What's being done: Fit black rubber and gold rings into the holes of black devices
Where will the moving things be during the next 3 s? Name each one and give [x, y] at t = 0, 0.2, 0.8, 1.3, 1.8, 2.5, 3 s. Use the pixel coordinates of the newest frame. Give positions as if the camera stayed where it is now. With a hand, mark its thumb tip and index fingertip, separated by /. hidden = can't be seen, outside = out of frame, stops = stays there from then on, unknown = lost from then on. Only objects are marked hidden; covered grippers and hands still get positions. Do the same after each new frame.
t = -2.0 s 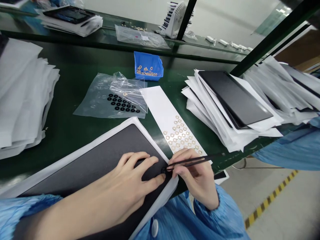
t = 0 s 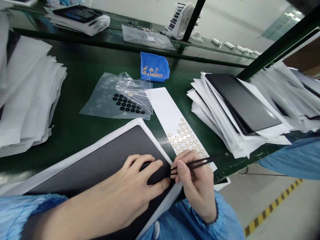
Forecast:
black tweezers: [196, 163] [196, 164] [198, 164] [199, 160] [197, 162] [166, 94] [101, 80]
left hand: [149, 192]/[168, 181] [149, 190]/[168, 180] [147, 188]/[171, 180] [146, 186]/[171, 181] [149, 191]/[171, 181] [151, 193]/[172, 192] [156, 197]/[173, 191]
right hand: [179, 160]/[177, 171] [178, 160]/[177, 171] [184, 161]/[181, 168] [180, 164]/[178, 168] [188, 165]/[182, 167] [145, 108]/[154, 112] [96, 92]/[96, 92]

